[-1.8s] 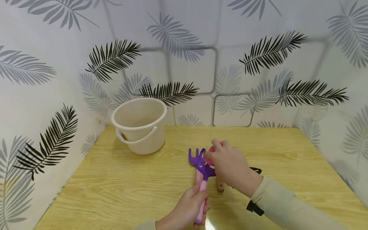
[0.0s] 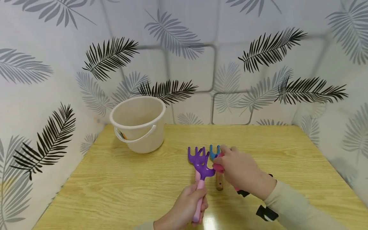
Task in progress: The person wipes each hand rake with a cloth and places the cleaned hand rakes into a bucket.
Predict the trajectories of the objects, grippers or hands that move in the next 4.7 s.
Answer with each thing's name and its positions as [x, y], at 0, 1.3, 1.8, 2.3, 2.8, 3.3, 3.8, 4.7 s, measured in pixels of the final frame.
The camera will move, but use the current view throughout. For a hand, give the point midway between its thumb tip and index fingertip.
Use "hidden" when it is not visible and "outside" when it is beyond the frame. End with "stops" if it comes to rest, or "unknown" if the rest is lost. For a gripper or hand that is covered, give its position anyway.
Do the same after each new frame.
pink cloth with black trim: [219, 165] [201, 166] [202, 154] [210, 168] [210, 163] [212, 169] [202, 164] [211, 173]
right hand: [218, 164] [204, 162] [202, 155] [211, 165] [212, 161] [213, 166] [204, 161] [212, 169]

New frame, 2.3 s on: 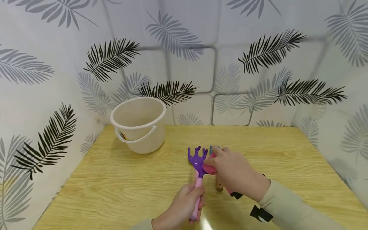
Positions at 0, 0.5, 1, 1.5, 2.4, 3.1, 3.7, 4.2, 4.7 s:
purple hand rake with pink handle: [200, 178] [203, 181] [203, 180] [207, 183] [205, 182] stops
pink cloth with black trim: [210, 168] [210, 164] [212, 169] [203, 164] [211, 173] [208, 165] [209, 170] [222, 165] [219, 170]
left hand: [205, 185] [208, 187] [209, 185] [211, 191] [210, 181] [210, 191] [210, 182] [209, 187] [209, 186]
right hand: [211, 166] [212, 162] [213, 166] [204, 162] [212, 170] [212, 165] [212, 168] [221, 164] [217, 167]

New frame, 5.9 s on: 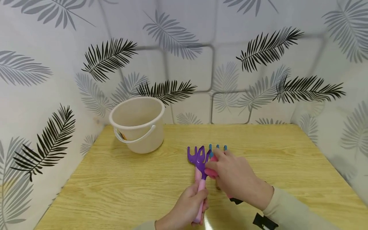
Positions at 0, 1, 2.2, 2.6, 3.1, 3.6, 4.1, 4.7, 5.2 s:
purple hand rake with pink handle: [202, 180] [205, 182] [204, 180] [205, 181] [200, 173] [200, 174] [198, 176] [198, 174] [202, 177]
pink cloth with black trim: [212, 170] [211, 170] [210, 169] [216, 169] [222, 158] [217, 158] [207, 169] [209, 159] [209, 154]
left hand: [209, 186] [210, 188] [209, 180] [208, 182] [205, 177] [208, 178] [204, 177] [204, 178] [207, 180]
right hand: [212, 168] [213, 167] [211, 166] [212, 167] [218, 155] [214, 157] [206, 166] [207, 157] [208, 154]

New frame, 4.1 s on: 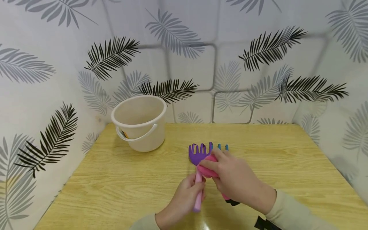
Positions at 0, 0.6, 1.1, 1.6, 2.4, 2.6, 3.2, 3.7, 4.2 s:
pink cloth with black trim: [209, 168] [211, 158] [210, 153] [209, 165] [214, 162] [220, 150] [207, 165] [202, 169] [203, 156]
right hand: [208, 165] [209, 156] [209, 153] [210, 162] [212, 158] [215, 149] [206, 162] [204, 165] [203, 155]

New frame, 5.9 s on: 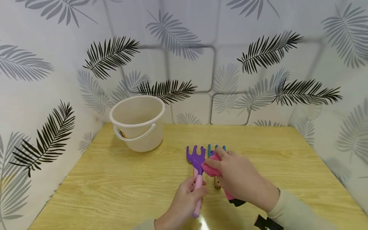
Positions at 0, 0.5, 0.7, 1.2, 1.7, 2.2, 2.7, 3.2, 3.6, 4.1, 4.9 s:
purple hand rake with pink handle: [200, 176] [203, 179] [200, 177] [204, 179] [198, 175] [198, 174] [200, 180] [204, 183] [207, 183] [203, 182] [205, 180]
pink cloth with black trim: [212, 167] [217, 154] [213, 161] [221, 153] [209, 170] [215, 160] [202, 167] [199, 161] [201, 156] [202, 169] [211, 149]
left hand: [207, 179] [209, 181] [208, 179] [210, 182] [206, 177] [205, 177] [207, 183] [210, 188] [211, 189] [209, 187] [210, 185]
right hand: [211, 164] [216, 153] [214, 160] [219, 152] [207, 168] [211, 158] [206, 166] [201, 164] [201, 158] [204, 165] [208, 149]

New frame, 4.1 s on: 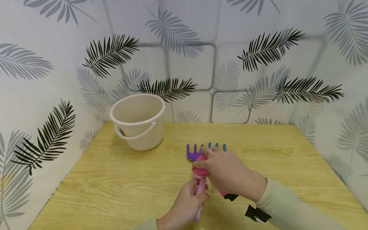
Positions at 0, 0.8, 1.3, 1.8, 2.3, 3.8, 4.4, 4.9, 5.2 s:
purple hand rake with pink handle: [202, 180] [205, 178] [204, 177] [203, 178] [203, 177] [199, 176] [196, 171] [198, 174] [203, 178]
pink cloth with black trim: [201, 167] [210, 147] [207, 156] [207, 166] [216, 154] [218, 151] [209, 162] [211, 163] [215, 151]
left hand: [208, 185] [209, 183] [210, 183] [209, 183] [209, 182] [207, 179] [205, 175] [206, 178] [209, 181]
right hand: [204, 163] [208, 147] [208, 156] [208, 163] [214, 152] [215, 149] [208, 157] [210, 159] [213, 151]

